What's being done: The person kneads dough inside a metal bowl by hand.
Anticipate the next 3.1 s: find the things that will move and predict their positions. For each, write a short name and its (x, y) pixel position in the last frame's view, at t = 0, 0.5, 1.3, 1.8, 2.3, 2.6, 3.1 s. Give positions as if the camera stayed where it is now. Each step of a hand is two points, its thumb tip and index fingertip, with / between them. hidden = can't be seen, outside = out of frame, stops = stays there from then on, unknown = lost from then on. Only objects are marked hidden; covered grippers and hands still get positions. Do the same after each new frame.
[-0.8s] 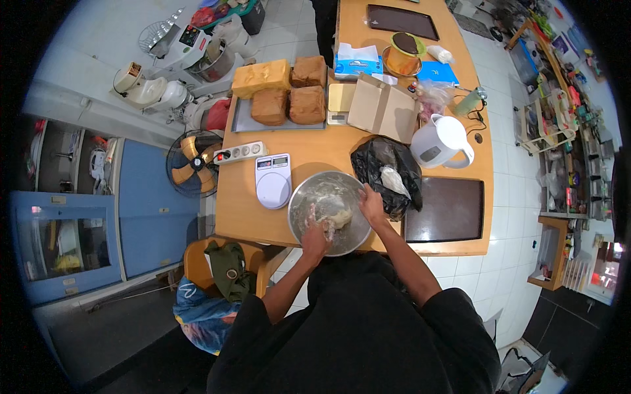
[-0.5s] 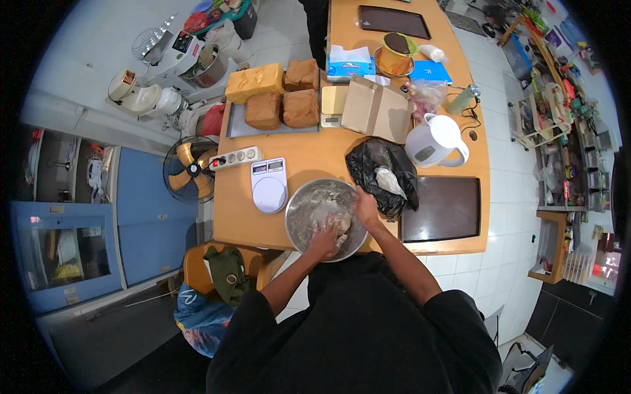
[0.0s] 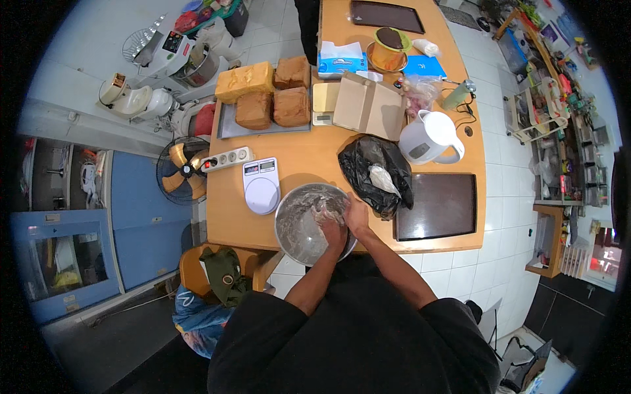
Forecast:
stainless steel mixing bowl: (315, 225) (313, 229) (317, 225) (319, 223) (313, 219) (317, 223) (316, 207)
pale lump of dough: (326, 212) (325, 224) (332, 230) (329, 231) (336, 217) (333, 235) (311, 217)
left hand: (339, 213)/(320, 204) (325, 214)/(319, 210) (333, 251)/(333, 238) (311, 238)/(301, 226) (340, 213)/(334, 214) (330, 234)/(327, 225) (326, 221)/(312, 199)

